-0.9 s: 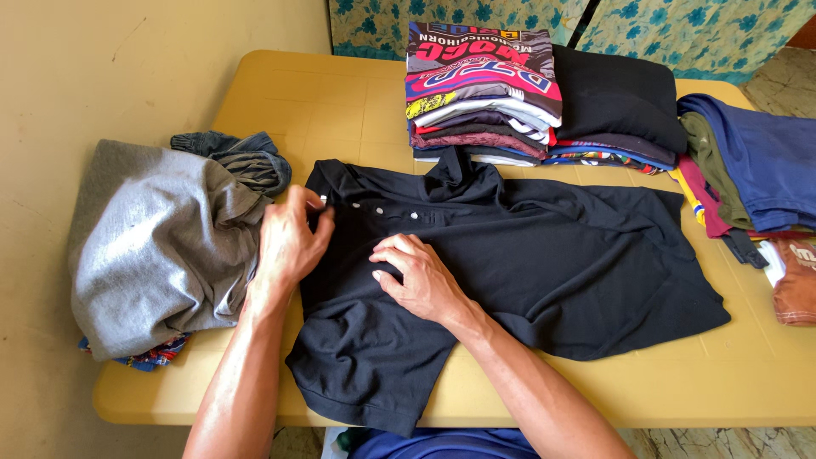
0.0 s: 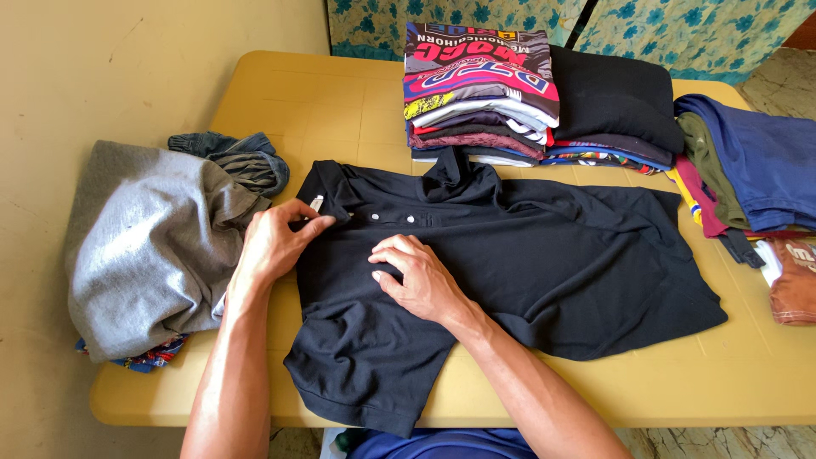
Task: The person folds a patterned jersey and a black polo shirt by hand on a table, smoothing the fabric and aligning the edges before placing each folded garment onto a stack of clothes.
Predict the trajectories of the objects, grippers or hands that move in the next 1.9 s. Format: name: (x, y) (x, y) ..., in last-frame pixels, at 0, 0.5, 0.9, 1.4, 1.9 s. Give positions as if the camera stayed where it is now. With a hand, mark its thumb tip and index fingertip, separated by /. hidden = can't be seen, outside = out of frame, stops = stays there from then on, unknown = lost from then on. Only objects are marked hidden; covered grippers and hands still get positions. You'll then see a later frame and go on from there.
black polo shirt: (491, 270) (491, 270) (491, 271) (479, 267) (471, 265)
left hand: (329, 220)/(312, 218) (317, 221)/(307, 213) (361, 231)/(346, 206) (374, 237)/(359, 193) (399, 233)/(390, 195)
right hand: (378, 278)/(376, 262) (369, 325)/(353, 295) (414, 262)/(419, 230) (525, 243)/(531, 213) (511, 235)/(521, 206)

